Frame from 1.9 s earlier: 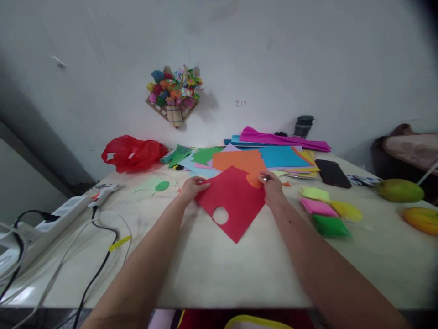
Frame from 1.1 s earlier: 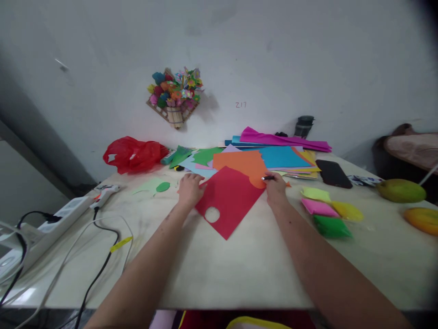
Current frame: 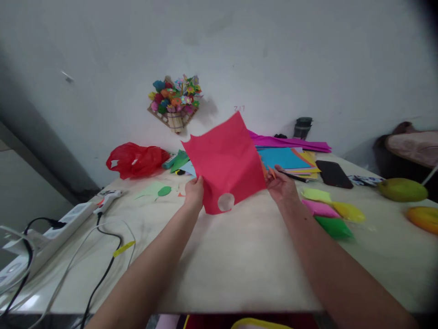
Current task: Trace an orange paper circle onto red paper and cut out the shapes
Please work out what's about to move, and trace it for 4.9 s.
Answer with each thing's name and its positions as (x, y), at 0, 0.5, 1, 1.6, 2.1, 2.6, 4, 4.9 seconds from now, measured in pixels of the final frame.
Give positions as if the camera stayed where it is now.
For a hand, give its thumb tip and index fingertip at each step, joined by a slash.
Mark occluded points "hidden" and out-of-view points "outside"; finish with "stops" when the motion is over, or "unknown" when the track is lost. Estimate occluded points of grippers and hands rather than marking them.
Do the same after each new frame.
red paper sheet with round hole: (225, 164) (223, 192) (220, 189) stops
orange paper circle: (265, 173) (240, 193) (232, 204) stops
black pen: (292, 176) (254, 188) (238, 199) stops
right hand: (274, 171)/(276, 167) (244, 187)/(245, 182) (235, 196)/(233, 191) stops

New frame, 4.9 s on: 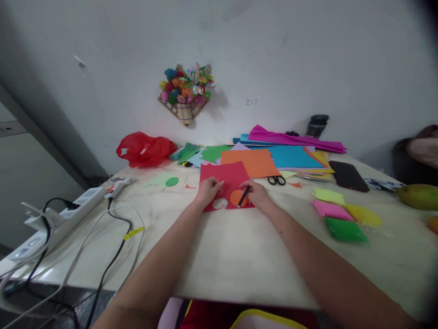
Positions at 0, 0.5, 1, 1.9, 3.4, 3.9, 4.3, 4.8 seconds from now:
black pen: (244, 196) (243, 194) (242, 196) (266, 180) (246, 178) (244, 179) stops
left hand: (223, 182)/(219, 188) (226, 184)/(218, 190) (216, 187)/(217, 184) (238, 203)/(237, 188) (237, 206)/(230, 184) (233, 205)/(224, 185) unknown
right hand: (245, 193)/(240, 188) (241, 190)/(239, 186) (242, 192)/(238, 187) (257, 173)/(252, 176) (229, 187)/(231, 188) (229, 189)/(229, 192) stops

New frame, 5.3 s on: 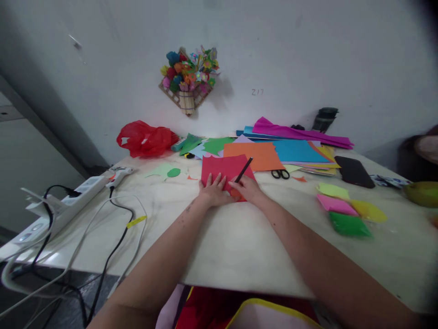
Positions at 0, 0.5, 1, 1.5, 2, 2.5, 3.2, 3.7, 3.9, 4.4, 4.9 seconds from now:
black pen: (243, 171) (243, 171) (245, 170) (246, 169) (248, 169) (248, 169) (249, 169) (250, 168) (251, 168) (251, 169) (256, 168)
right hand: (230, 183)/(230, 182) (230, 182)/(231, 183) (231, 181)/(231, 182) (232, 180)/(231, 180) (233, 179)/(232, 179) (234, 179)/(232, 180) (235, 178)/(235, 181) (237, 177)/(236, 180) (238, 178)/(237, 180) (238, 178)/(237, 179) (240, 175)/(240, 178)

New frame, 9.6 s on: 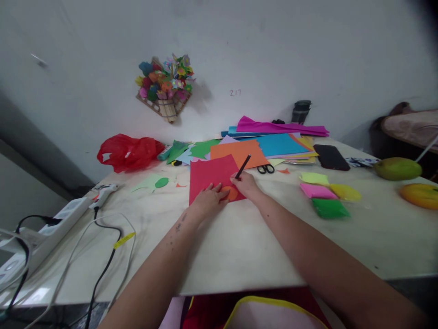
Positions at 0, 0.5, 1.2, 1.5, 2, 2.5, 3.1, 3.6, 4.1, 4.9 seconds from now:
black pen: (243, 167) (243, 167) (239, 169) (237, 171) (234, 175) stops
left hand: (229, 200)/(228, 190) (229, 200)/(228, 191) (229, 202)/(228, 191) (226, 203)/(226, 190) (224, 202)/(217, 178) unknown
right hand: (231, 178)/(230, 179) (233, 178)/(232, 178) (226, 181)/(228, 187) (223, 185)/(225, 189) (220, 185)/(221, 187) (219, 187)/(219, 187) stops

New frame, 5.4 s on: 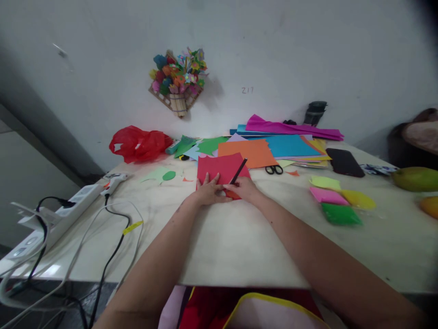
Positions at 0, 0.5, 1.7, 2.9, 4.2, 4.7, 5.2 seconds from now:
right hand: (225, 186)/(226, 186) (226, 186)/(226, 185) (228, 188)/(229, 190) (231, 189)/(231, 192) (235, 189)/(235, 191) (238, 187)/(237, 185) (235, 189)/(235, 187)

